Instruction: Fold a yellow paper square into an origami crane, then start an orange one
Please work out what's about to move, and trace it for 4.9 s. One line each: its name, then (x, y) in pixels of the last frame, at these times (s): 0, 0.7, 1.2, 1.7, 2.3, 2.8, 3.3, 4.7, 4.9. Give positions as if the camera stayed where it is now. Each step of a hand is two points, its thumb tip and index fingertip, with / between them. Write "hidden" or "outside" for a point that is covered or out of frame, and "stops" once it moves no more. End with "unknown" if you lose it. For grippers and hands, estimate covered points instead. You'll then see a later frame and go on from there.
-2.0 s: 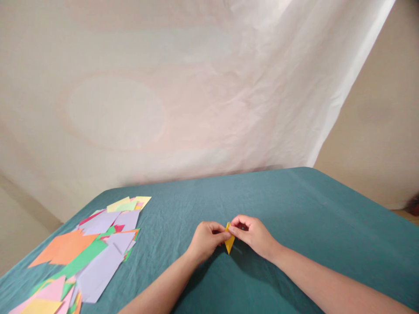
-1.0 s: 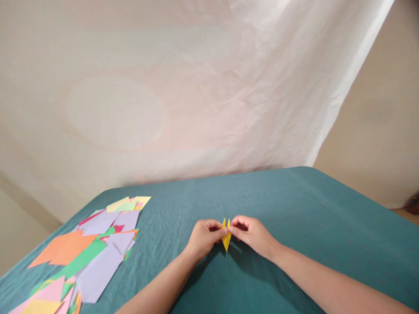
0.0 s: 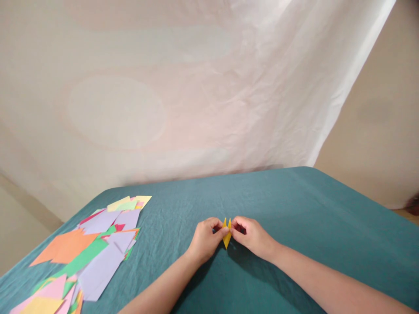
yellow origami crane: (227, 235) (228, 234) (226, 233) (230, 222) (226, 229) (225, 229) (228, 236) (225, 234) (225, 233)
left hand: (226, 229)/(225, 236) (226, 229)/(227, 235) (224, 228)/(225, 235) (231, 230)/(234, 225) (224, 225)/(224, 232) (228, 229)/(228, 234) (229, 234)/(228, 239) (229, 230)/(227, 236) (228, 229)/(227, 234)

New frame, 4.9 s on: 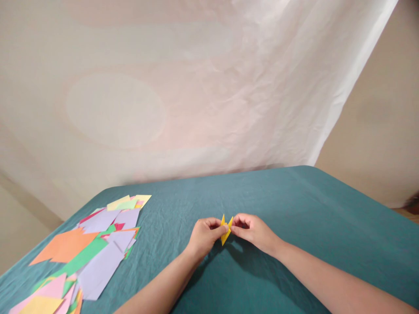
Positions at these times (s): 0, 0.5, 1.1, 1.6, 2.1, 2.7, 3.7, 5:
yellow origami crane: (226, 232) (226, 230) (225, 228) (226, 225) (228, 228) (227, 226) (227, 227) (230, 221)

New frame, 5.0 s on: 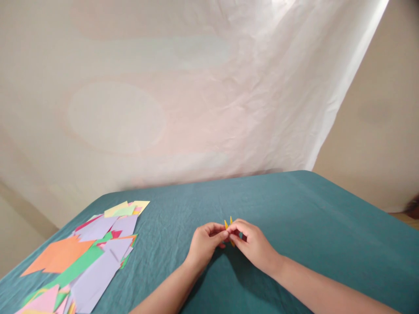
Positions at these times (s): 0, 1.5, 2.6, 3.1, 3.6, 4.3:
yellow origami crane: (228, 229) (226, 234) (223, 238) (225, 244) stops
left hand: (230, 233)/(230, 233) (230, 229)/(229, 233) (227, 228)/(228, 235) (230, 237)/(227, 244) (232, 239)/(229, 245) (233, 235)/(230, 241)
right hand: (232, 234)/(229, 237) (229, 230)/(231, 230) (232, 229)/(227, 228) (232, 233)/(227, 234) (233, 235)/(229, 230) (233, 235)/(234, 236)

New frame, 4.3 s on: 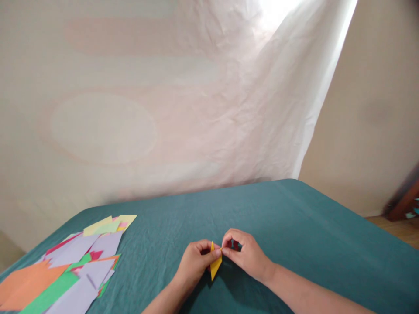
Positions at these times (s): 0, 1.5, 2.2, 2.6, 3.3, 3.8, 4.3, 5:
yellow origami crane: (215, 263) (213, 258) (214, 260) (213, 260) (214, 260) (216, 254) (219, 257) (218, 250)
left hand: (224, 251)/(221, 256) (220, 245)/(220, 250) (222, 247)/(221, 253) (222, 248)/(220, 253) (221, 250)/(219, 252) (221, 250)/(216, 254) (221, 252)/(219, 259) (219, 246)/(214, 248)

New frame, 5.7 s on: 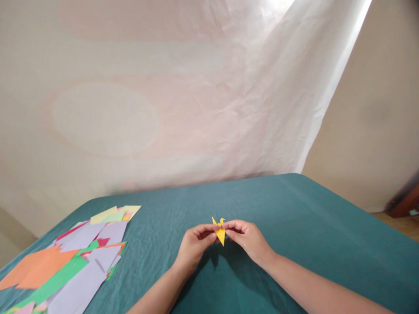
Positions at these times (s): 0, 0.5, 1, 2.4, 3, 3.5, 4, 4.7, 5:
left hand: (220, 235)/(220, 231) (218, 232)/(217, 231) (218, 230)/(217, 234) (219, 234)/(216, 237) (220, 235)/(215, 238) (219, 235)/(213, 235) (223, 237)/(220, 241) stops
right hand: (225, 232)/(222, 228) (225, 232)/(222, 229) (225, 232)/(225, 232) (225, 234)/(227, 236) (225, 235)/(229, 236) (224, 233)/(225, 229) (223, 235)/(227, 240) (222, 234)/(226, 239) (223, 233)/(224, 237)

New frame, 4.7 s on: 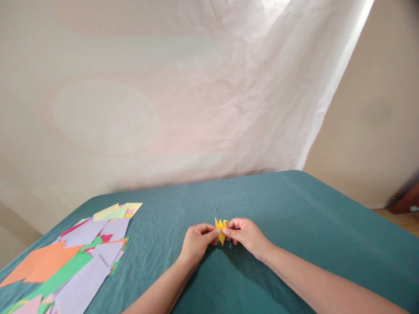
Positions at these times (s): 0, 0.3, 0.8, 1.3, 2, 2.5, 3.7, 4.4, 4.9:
left hand: (221, 230)/(219, 237) (220, 230)/(219, 234) (222, 232)/(220, 237) (218, 227)/(216, 234) (219, 228)/(217, 234) (219, 228)/(214, 228) (220, 226)/(217, 232) stops

